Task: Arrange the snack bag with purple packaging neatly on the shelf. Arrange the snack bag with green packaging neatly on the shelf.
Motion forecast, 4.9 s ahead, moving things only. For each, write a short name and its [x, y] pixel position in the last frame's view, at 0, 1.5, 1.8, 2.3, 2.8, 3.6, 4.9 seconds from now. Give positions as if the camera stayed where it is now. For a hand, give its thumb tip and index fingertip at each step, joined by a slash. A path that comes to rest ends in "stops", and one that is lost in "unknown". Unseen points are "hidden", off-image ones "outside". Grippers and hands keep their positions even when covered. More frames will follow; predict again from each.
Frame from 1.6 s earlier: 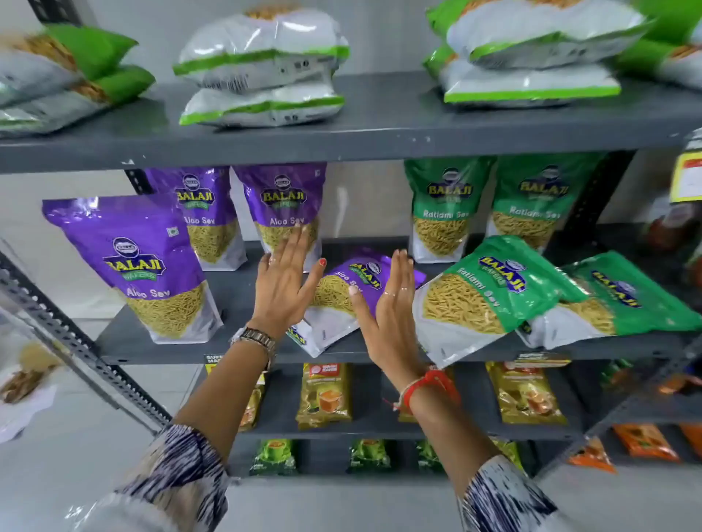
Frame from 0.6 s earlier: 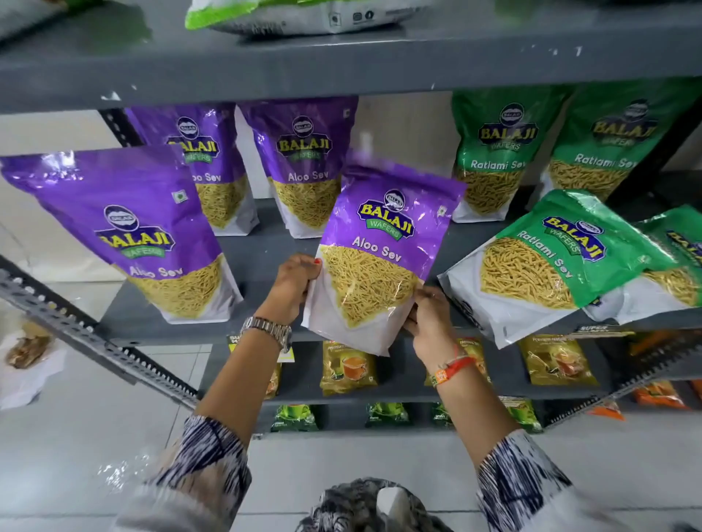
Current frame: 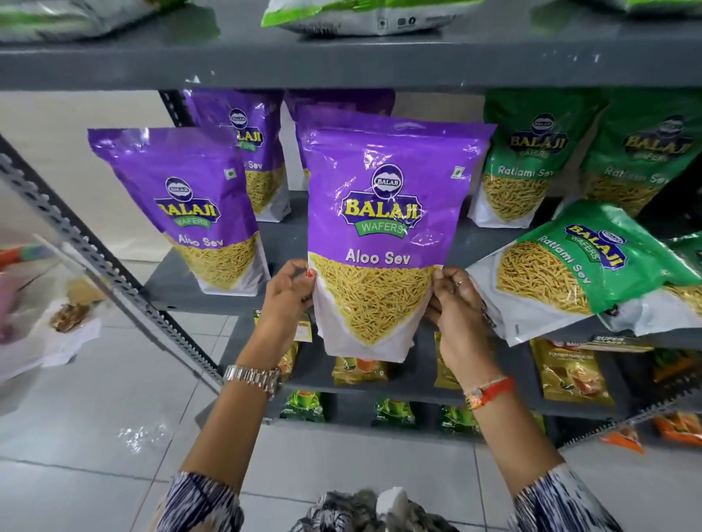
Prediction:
purple Balaji Aloo Sev bag: [381, 241] [303, 234] stops
green Balaji Ratlami Sev bag: [565, 271] [559, 273] [545, 273] [573, 251] [582, 242] [521, 221] [518, 218]
left hand: [311, 274]/[317, 273] [508, 227]/[485, 211] [526, 238]/[513, 249] [514, 235]/[524, 244] [507, 244]/[524, 250] [469, 229]/[456, 221] [657, 251]/[640, 255]
right hand: [436, 272]/[430, 276] [590, 306]/[604, 308] [587, 308]/[576, 301] [633, 279]/[627, 267] [643, 273]/[632, 272] [586, 235]/[571, 227] outside

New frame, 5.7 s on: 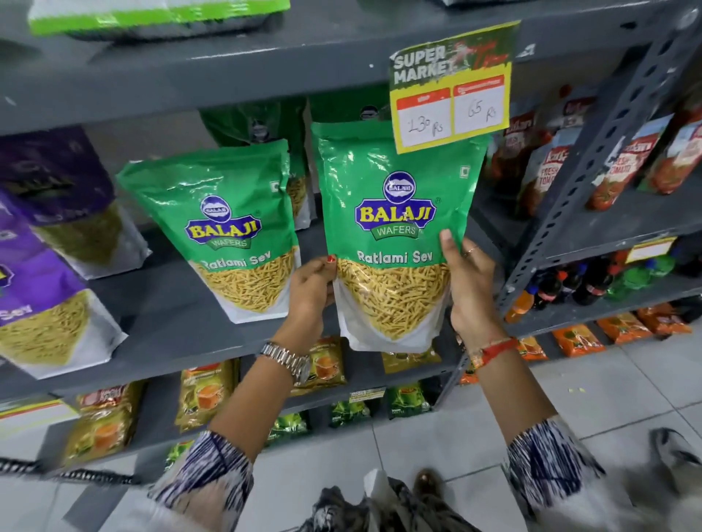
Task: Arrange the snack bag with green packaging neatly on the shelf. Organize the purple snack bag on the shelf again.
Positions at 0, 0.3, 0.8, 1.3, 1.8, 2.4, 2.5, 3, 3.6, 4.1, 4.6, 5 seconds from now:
green Balaji Ratlami Sev bag: [228, 236] [228, 236] [228, 236] [228, 236] [228, 236] [236, 236] [236, 241] [260, 235] [267, 233] [273, 232] stops
green Balaji Ratlami Sev bag: [395, 234] [390, 206] [394, 209] stops
left hand: [332, 267]/[338, 264] [336, 233]/[336, 228] [352, 229]/[359, 219] [355, 237]/[365, 228] [278, 282]/[284, 270] [207, 265]/[212, 255] [214, 271]/[217, 259] [232, 270]/[238, 257] [240, 267]/[244, 252] [205, 301]/[199, 285] outside [1, 336]/outside
right hand: [440, 235]/[433, 236] [432, 202]/[427, 193] [430, 205]/[423, 202] [432, 211]/[419, 212] [421, 244]/[436, 230] [285, 258]/[276, 253] [277, 253]/[279, 255] [300, 252]/[308, 247] [307, 248]/[315, 243] [295, 300]/[299, 293] [106, 312]/[129, 295] [61, 302]/[67, 289]

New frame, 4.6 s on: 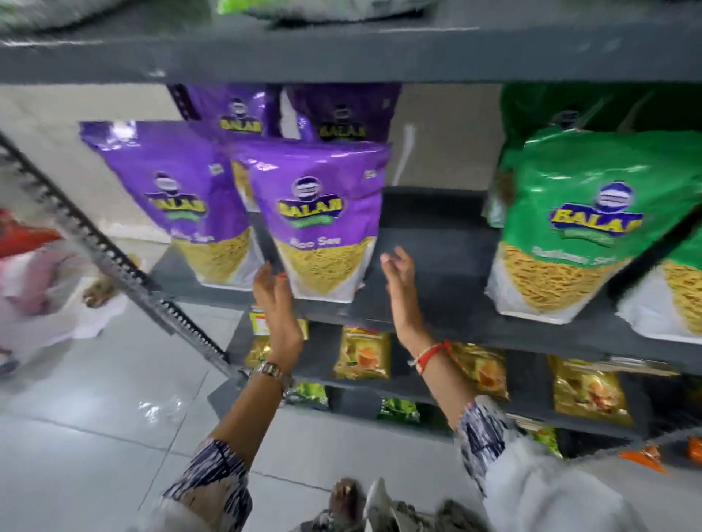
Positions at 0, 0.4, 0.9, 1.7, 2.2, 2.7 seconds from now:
left hand: [283, 278]/[273, 266] [288, 254]/[283, 239] [287, 250]/[283, 237] [272, 266]/[264, 248] [167, 260]/[166, 250] [167, 238]/[171, 232]
right hand: [381, 262]/[389, 251] [349, 242]/[350, 232] [344, 238]/[350, 228] [344, 252]/[366, 246] [246, 266]/[263, 258] [217, 242]/[244, 232]

